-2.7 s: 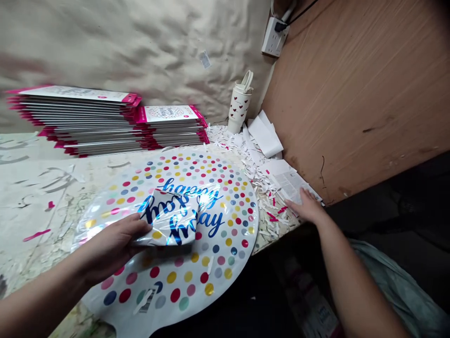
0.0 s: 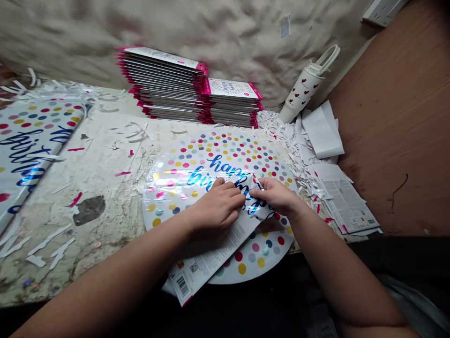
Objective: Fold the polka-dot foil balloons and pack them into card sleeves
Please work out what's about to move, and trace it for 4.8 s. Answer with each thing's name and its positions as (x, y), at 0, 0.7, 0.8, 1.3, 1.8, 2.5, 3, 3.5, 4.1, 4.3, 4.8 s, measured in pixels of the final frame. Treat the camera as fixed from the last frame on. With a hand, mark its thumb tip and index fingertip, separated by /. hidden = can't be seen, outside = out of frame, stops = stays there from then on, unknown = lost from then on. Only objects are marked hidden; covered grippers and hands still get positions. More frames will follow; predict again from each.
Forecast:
polka-dot foil birthday balloon: (255, 197) (251, 209) (249, 208) hidden hidden hidden hidden hidden hidden hidden hidden
white and pink card sleeve: (212, 250) (211, 251) (210, 251) (234, 192) (233, 175) (236, 228) (239, 234) (225, 194) (218, 201) (220, 195) (220, 188)
left hand: (237, 209)/(238, 210) (238, 209)/(238, 212) (237, 208)/(238, 211) (227, 184)/(231, 178) unknown
right hand: (251, 193)/(251, 190) (239, 204)/(242, 202) (239, 206)/(242, 202) (257, 194)/(251, 176) (251, 199)/(256, 172) (224, 207)/(218, 208) (228, 210)/(223, 213) (257, 214)/(252, 184) (235, 245)/(225, 237) (234, 225)/(235, 227) (228, 220)/(215, 209)

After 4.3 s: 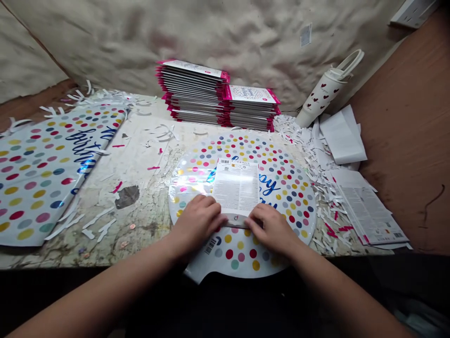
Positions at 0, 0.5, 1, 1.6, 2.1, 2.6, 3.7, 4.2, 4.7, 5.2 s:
white and pink card sleeve: (236, 192) (236, 185) (234, 189) (233, 193) (256, 97) (250, 92) stops
polka-dot foil birthday balloon: (243, 190) (243, 190) (243, 190) (243, 190) (243, 190) (241, 183) (245, 190) (242, 190) (242, 186) (246, 171)
left hand: (226, 220)/(219, 220) (228, 221)/(227, 233) (218, 204)/(222, 210) (224, 194)/(221, 183) (242, 255)/(252, 247) unknown
right hand: (249, 221)/(250, 223) (243, 215)/(231, 204) (240, 230)/(229, 218) (266, 224)/(264, 202) (256, 93)/(253, 98) (241, 119)/(242, 125) (263, 243)/(259, 247) (285, 243)/(271, 226) (310, 227)/(298, 205) (309, 184)/(304, 189)

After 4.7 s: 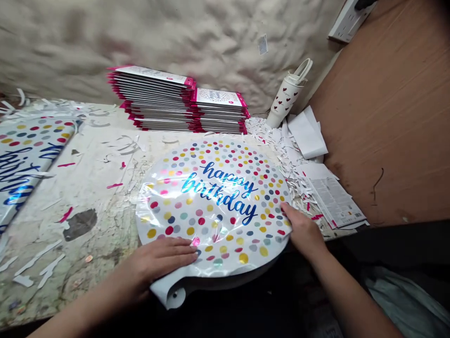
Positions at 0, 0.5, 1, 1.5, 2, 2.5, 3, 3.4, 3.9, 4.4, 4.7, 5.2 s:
polka-dot foil birthday balloon: (218, 192) (222, 178) (217, 175) (213, 175) (209, 175) (187, 171) (187, 168) (244, 111) (203, 214) (206, 219) (208, 218) (209, 214)
left hand: (177, 272)/(199, 257) (150, 193)/(158, 199) (183, 213)/(179, 190) (190, 216)/(186, 191) (237, 218)/(223, 188) (191, 238)/(198, 229) (161, 216)/(163, 209) (166, 215)/(168, 194) (207, 208)/(216, 188) (214, 203)/(212, 175) (214, 204)/(209, 175) (236, 203)/(245, 186)
right hand: (286, 223)/(274, 204) (281, 182)/(278, 187) (267, 163)/(275, 162) (263, 192)/(269, 178) unknown

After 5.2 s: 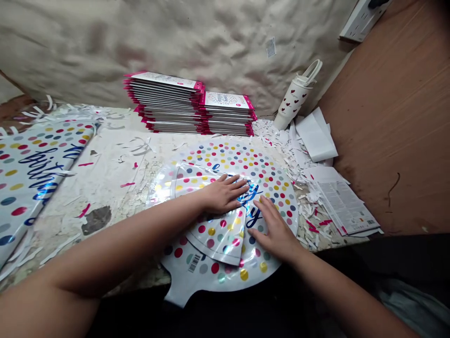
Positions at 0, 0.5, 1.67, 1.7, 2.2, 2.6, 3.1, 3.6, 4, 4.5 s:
polka-dot foil birthday balloon: (214, 214) (212, 212) (207, 209) (207, 209) (205, 210) (202, 200) (199, 199) (196, 200) (215, 224) (224, 211)
left hand: (241, 204)/(250, 188) (237, 198)/(243, 182) (237, 206)/(243, 185) (237, 205)/(243, 184) (234, 201)/(240, 186) (195, 197)/(201, 183) (213, 241)/(214, 212) (209, 241)/(206, 211) (202, 240)/(214, 218) (200, 227)/(203, 232)
right hand: (253, 228)/(254, 202) (242, 223)/(234, 221) (250, 235)/(248, 203) (249, 231)/(249, 199) (240, 219)/(232, 220) (238, 195)/(243, 208) (233, 191)/(233, 185) (230, 214)/(221, 206) (243, 230)/(245, 199) (234, 222)/(231, 224)

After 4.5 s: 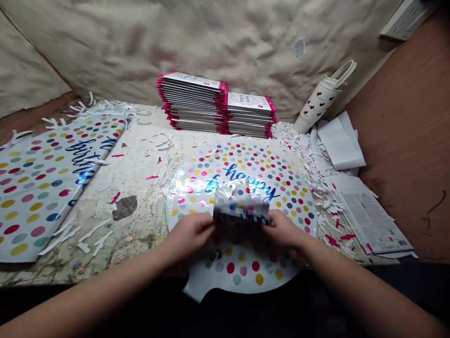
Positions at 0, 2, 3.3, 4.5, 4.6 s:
polka-dot foil birthday balloon: (241, 211) (225, 195) (257, 184) (244, 205) hidden
white and pink card sleeve: (370, 217) (260, 227) hidden (210, 247) (209, 250)
left hand: (218, 225)/(221, 230) (214, 211)/(219, 199) unknown
right hand: (251, 224)/(247, 225) (264, 218)/(256, 212) (262, 182)/(263, 181) (231, 202)/(235, 198) (232, 207)/(236, 203)

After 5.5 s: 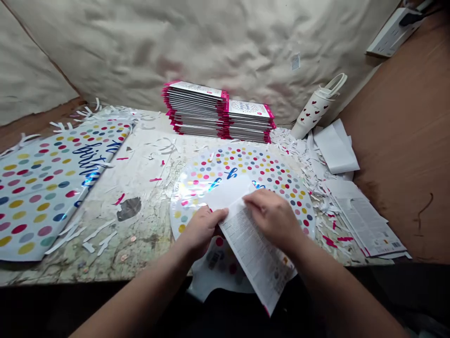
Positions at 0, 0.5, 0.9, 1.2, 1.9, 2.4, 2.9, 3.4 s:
white and pink card sleeve: (252, 239) (252, 239) (245, 216) (246, 192) (233, 201) (233, 194) (228, 200) (225, 204)
left hand: (232, 208)/(236, 211) (239, 216)/(235, 238) (229, 213)/(228, 228) (233, 228)/(231, 216) (224, 235)/(221, 234) (218, 219)/(214, 226) (215, 217)/(216, 217) (215, 214)/(216, 221)
right hand: (253, 198)/(246, 198) (251, 207)/(243, 207) (294, 191)/(291, 185) (254, 214)/(241, 197) (246, 236)/(245, 236) (242, 227)/(228, 213) (236, 238)/(227, 228) (232, 246)/(239, 247)

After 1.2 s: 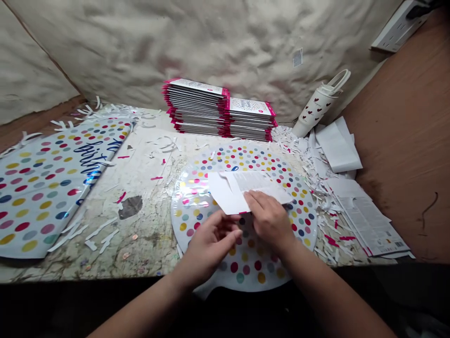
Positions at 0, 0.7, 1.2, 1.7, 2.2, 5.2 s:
white and pink card sleeve: (247, 191) (235, 200) (235, 193) (230, 199) (227, 203) (243, 105)
left hand: (235, 227)/(233, 215) (226, 234)/(222, 233) (219, 218)/(215, 225) (217, 216)/(218, 216) (217, 212)/(217, 220) (241, 263)/(247, 258)
right hand: (255, 213)/(243, 196) (247, 235)/(247, 235) (243, 226)/(230, 212) (237, 237)/(228, 227) (233, 245)/(240, 246) unknown

